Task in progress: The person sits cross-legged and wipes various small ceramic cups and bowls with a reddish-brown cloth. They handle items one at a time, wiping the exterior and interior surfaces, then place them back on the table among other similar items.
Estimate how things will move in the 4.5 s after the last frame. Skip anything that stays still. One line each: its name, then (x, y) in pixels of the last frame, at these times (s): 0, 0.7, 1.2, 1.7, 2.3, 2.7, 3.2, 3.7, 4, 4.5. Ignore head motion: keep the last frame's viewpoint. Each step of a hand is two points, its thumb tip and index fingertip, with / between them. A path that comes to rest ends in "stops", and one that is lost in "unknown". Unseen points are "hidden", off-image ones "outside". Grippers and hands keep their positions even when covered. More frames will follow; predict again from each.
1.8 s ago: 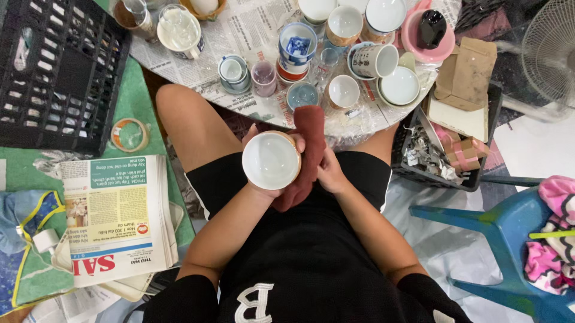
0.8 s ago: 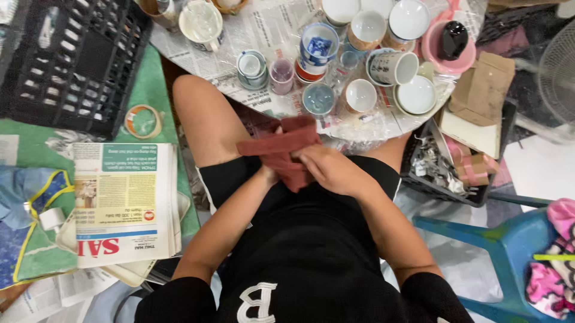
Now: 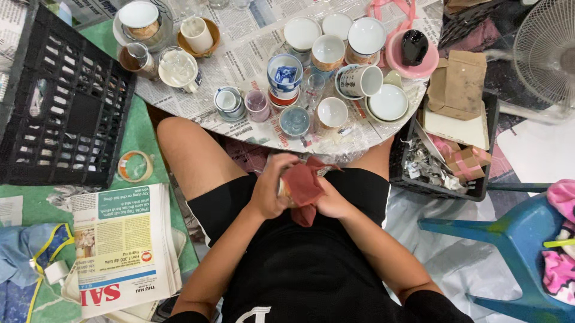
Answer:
reddish-brown cloth: (305, 188) (307, 190) (310, 179) (290, 188) (309, 182) (305, 174) (301, 175) (265, 170) (264, 167) (296, 171)
small tan cup with white interior: (285, 188) (295, 176) (295, 163) (287, 179) (289, 172) (281, 165) (284, 168) (285, 174) (285, 177) (285, 183)
left hand: (286, 199)/(291, 158) (290, 195)/(294, 165) (283, 189)/(287, 152) (289, 182)/(297, 172) (298, 197)/(294, 155) (289, 186)/(281, 146) (287, 188)/(287, 149) (264, 169)/(279, 152) (273, 179)/(281, 157) (295, 200)/(294, 169)
right hand: (301, 191)/(292, 180) (312, 200)/(306, 188) (302, 187)/(298, 171) (300, 197)/(294, 189) (304, 168)/(296, 162) (307, 176)/(302, 159) (306, 170)/(305, 160) (279, 170)/(271, 150) (285, 183)/(281, 171) (295, 195)/(288, 186)

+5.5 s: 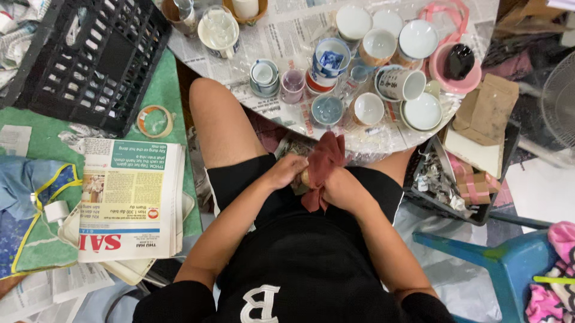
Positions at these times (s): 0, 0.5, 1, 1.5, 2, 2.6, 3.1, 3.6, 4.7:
reddish-brown cloth: (323, 169) (321, 170) (306, 156) (293, 164) (333, 160) (319, 161) (321, 174) (336, 174) (318, 135)
small tan cup with white interior: (305, 178) (308, 177) hidden hidden hidden hidden (326, 143) (327, 141) (311, 149)
left hand: (308, 162)/(302, 174) (312, 187)/(315, 164) (313, 164)/(314, 144) (304, 159)/(310, 141) (335, 169)/(339, 132) (317, 141)/(321, 161) (322, 160)/(329, 135) (324, 167)/(332, 121) (321, 168)/(332, 136)
right hand: (318, 187)/(314, 180) (327, 187)/(312, 176) (318, 168)/(320, 142) (302, 199)/(319, 141) (384, 157)/(366, 109) (324, 170)/(324, 165) (331, 169)/(319, 156) (330, 167)/(321, 154) (320, 151)/(324, 116)

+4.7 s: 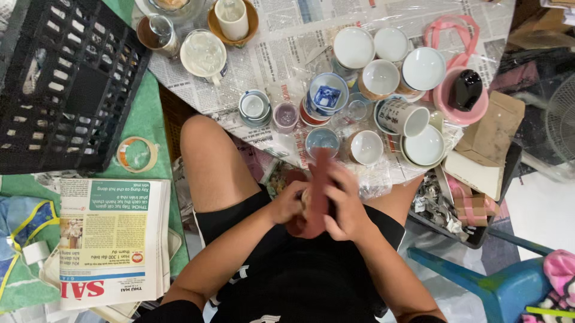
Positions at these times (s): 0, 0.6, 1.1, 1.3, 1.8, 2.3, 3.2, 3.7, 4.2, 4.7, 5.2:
reddish-brown cloth: (314, 199) (324, 243) (334, 229) (333, 222) (327, 254) (332, 242) (355, 207) (353, 190) (348, 188) (348, 188) (350, 196)
small tan cup with white interior: (306, 197) (316, 202) (324, 207) (319, 219) (339, 246) (340, 230) (290, 32) (282, 18) (275, 7) outside outside
shallow white ceramic bowl: (354, 47) (354, 47) (354, 47) (354, 47) (354, 47) (354, 47) (354, 47) (354, 47) (354, 47) (355, 43) (324, 15)
left hand: (317, 221)/(329, 182) (327, 230)/(341, 205) (316, 227)/(339, 221) (339, 247)/(333, 217) (337, 273)/(359, 237) (333, 258)/(358, 228) (303, 57)/(290, 8) (284, 23)/outside (299, 10)/outside (342, 36)/(331, 39) (303, 2)/(302, 9)
right hand: (316, 214)/(321, 180) (338, 251)/(336, 213) (377, 208)/(343, 180) (352, 217)/(342, 185) (329, 218)/(331, 199) (330, 216)/(322, 206) (330, 205)/(323, 186) (318, 192)/(311, 182) (324, 179)/(317, 174) (326, 177)/(318, 177) (324, 189)/(315, 194)

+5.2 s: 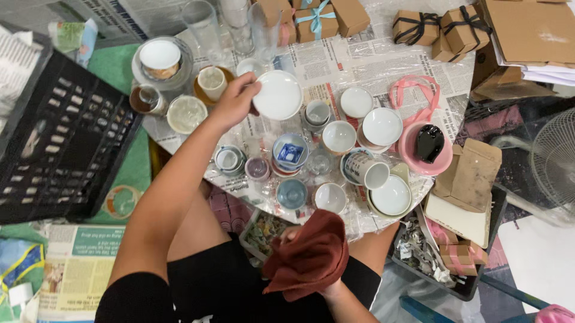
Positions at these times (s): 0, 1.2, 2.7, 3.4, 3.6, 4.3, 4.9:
reddish-brown cloth: (309, 256) (239, 269) (244, 275) (242, 252) (244, 254) (239, 249) (275, 255)
shallow white ceramic bowl: (278, 95) (247, 235) (225, 261) hidden hidden hidden hidden
left hand: (259, 86)/(260, 89) (251, 256)/(262, 239) (238, 265)/(243, 247) (226, 242)/(240, 227) (225, 241)/(242, 227) (209, 243)/(233, 230) (255, 245)/(270, 250)
right hand: (282, 250)/(277, 253) (256, 294)/(233, 270) (263, 283)/(269, 262) (266, 273)/(271, 256) (250, 285)/(256, 257) (285, 278)/(287, 259) (287, 263)/(293, 240)

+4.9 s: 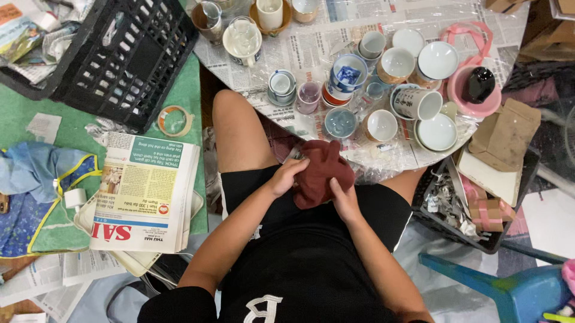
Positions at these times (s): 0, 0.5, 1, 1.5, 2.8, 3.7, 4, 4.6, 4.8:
reddish-brown cloth: (322, 172) (325, 172) (319, 170) (307, 165) (328, 191) (317, 173) (310, 180) (309, 180) (308, 176)
left hand: (305, 159)/(317, 168) (308, 160)/(304, 152) (311, 161)/(306, 155) (289, 152)/(296, 150) (306, 191)/(295, 201) (309, 179)/(305, 165) (302, 172)/(300, 167) (301, 174)/(298, 171) (299, 171)/(299, 165)
right hand: (333, 179)/(339, 163) (333, 172)/(332, 171) (326, 172)/(328, 167) (328, 172)/(329, 172) (348, 185)/(349, 167) (326, 175)/(327, 167) (323, 174)/(322, 170) (321, 178)/(321, 180) (322, 178)/(321, 177)

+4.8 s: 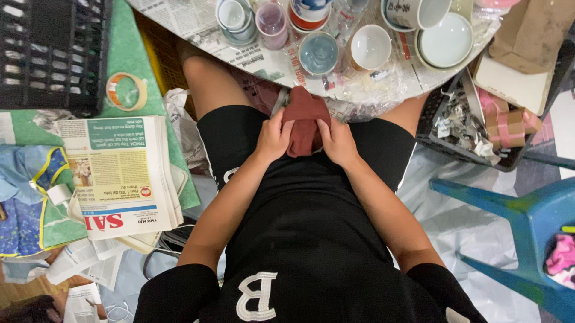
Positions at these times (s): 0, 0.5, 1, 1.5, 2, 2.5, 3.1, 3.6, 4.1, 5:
reddish-brown cloth: (304, 120) (309, 120) (308, 121) (313, 118) (310, 123) (313, 123) (314, 119) (310, 114) (307, 120) (315, 116)
left hand: (292, 117)/(291, 110) (301, 126)/(294, 110) (297, 116)/(297, 109) (302, 126)/(298, 110) (302, 127)/(297, 110) (292, 122)/(298, 108) (299, 121)/(296, 106) (299, 123)/(298, 110) (297, 117)/(296, 108) (295, 124)/(292, 109)
right hand: (320, 120)/(320, 118) (314, 126)/(323, 120) (322, 119)/(322, 117) (318, 124)/(330, 121) (318, 127)/(334, 128) (322, 122)/(325, 106) (325, 124)/(330, 114) (315, 127)/(326, 110) (317, 121)/(323, 109) (324, 125)/(329, 118)

